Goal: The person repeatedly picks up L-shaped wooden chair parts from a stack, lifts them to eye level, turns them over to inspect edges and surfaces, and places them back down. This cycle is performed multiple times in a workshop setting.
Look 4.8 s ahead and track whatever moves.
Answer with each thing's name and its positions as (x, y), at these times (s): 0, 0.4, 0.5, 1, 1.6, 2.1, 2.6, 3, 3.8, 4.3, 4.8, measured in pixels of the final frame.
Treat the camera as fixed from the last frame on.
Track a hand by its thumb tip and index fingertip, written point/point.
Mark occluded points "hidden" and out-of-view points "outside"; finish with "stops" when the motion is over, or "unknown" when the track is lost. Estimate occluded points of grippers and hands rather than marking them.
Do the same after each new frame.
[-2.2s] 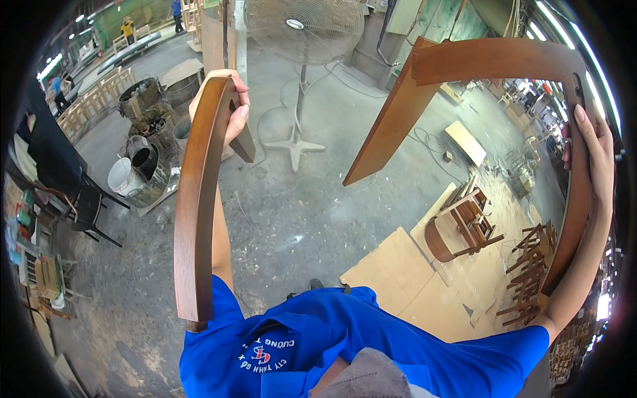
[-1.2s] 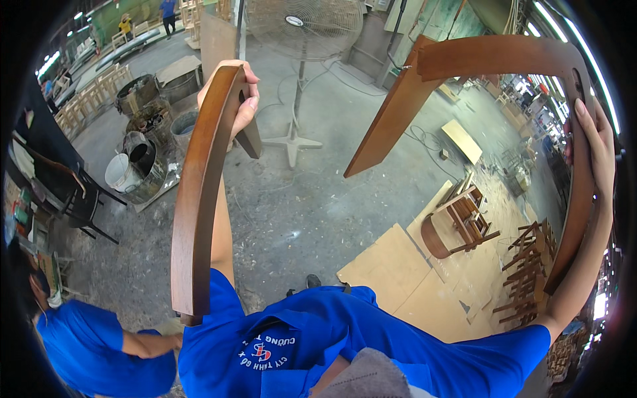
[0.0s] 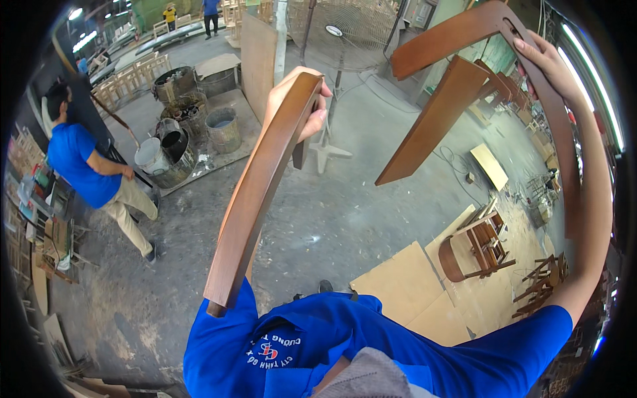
L-shaped brown wooden chair part: (282, 134) (276, 139) (286, 147) (370, 158) (410, 169) (532, 74) (511, 51) (512, 57) (486, 57) (497, 75) (470, 66)
L-shaped brown wooden chair part: (503, 22) (501, 46) (497, 43) (404, 12) (404, 12) (404, 12) (404, 12) (404, 12) (404, 12) (404, 12) (421, 23)
dark metal hanging hook: hidden hidden hidden hidden (283, 47) (277, 59) (311, 61) (338, 63) (461, 104) (517, 118) (473, 97)
left hand: (321, 112)/(324, 93) (321, 120)/(324, 99) (327, 119)/(328, 99) (361, 118)/(351, 90) (300, 73)/(270, 43) (305, 81)/(292, 41) (344, 95)/(321, 43) (367, 96)/(344, 46) (455, 151)/(458, 101) (371, 62)/(337, 37) (389, 29)/(394, 5)
right hand: (516, 41)/(510, 39) (506, 67)/(506, 59) (500, 69)/(511, 50) (401, 179)/(340, 192) (421, 156)/(400, 140) (474, 49)/(461, 37) (481, 39)/(455, 24) (489, 54)/(460, 37) (489, 77)/(459, 69) (509, 99)/(485, 81) (497, 92)/(492, 78)

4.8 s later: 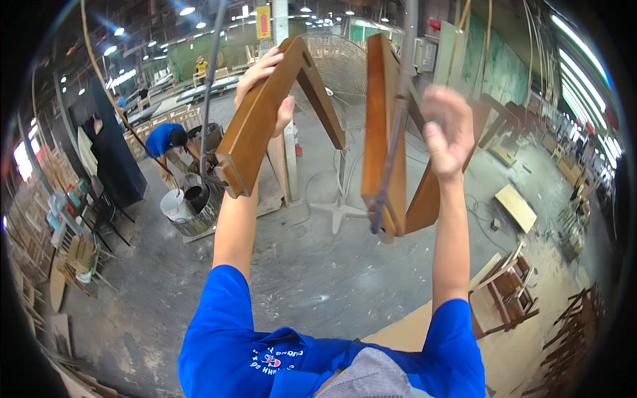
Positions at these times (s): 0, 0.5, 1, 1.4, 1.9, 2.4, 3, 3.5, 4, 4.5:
L-shaped brown wooden chair part: (381, 99) (480, 94) (501, 134) (475, 178) (462, 131) (417, 102) hidden hidden hidden hidden
L-shaped brown wooden chair part: (279, 80) (291, 93) (414, 244) (337, 235) (321, 185) (340, 151) hidden hidden hidden hidden
dark metal hanging hook: (394, 139) (477, 150) (546, 150) (512, 153) (505, 136) hidden hidden hidden hidden hidden
left hand: (286, 91)/(269, 68) (267, 123)/(247, 80) (370, 187)/(368, 131) (321, 210)/(321, 185) (303, 168)/(310, 136) (328, 137)/(326, 108) (351, 351)/(330, 355) (489, 395)/(487, 394) outside outside
right hand: (426, 119)/(423, 103) (455, 149)/(484, 135) (506, 170)/(530, 153) (478, 192)/(496, 171) (467, 151)/(487, 135) (429, 119)/(437, 102) (356, 301)/(347, 301) (378, 381)/(373, 379) outside outside

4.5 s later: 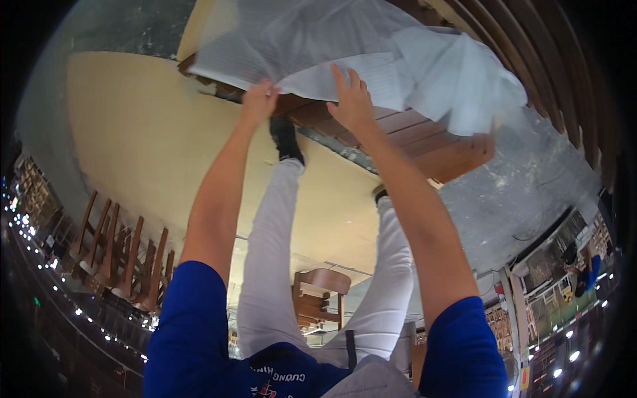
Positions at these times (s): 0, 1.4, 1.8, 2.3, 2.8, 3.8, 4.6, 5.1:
white foam wrapping sheet: (363, 60) (462, 82) (465, 83) (461, 86) (458, 82) (472, 84) stops
L-shaped brown wooden chair part: (485, 153) (485, 153) (485, 153) (485, 153) (485, 153) (489, 158) (499, 177) (510, 290)
L-shaped brown wooden chair part: (470, 145) (470, 145) (470, 145) (470, 145) (470, 145) (470, 145) (472, 149) (485, 233)
left hand: (279, 88)/(272, 86) (308, 125)/(310, 128) (305, 125)/(306, 127) (304, 126)/(304, 129) (302, 126)/(302, 128) (405, 171)/(398, 170) (440, 189)/(436, 187) (469, 256)/(455, 254)
right hand: (332, 99)/(336, 63) (485, 72)/(498, 71) (491, 81)/(499, 79) (487, 88)/(493, 77) (482, 79)/(487, 78) (465, 156)/(464, 158) (468, 175)/(466, 173) (477, 285)/(476, 279)

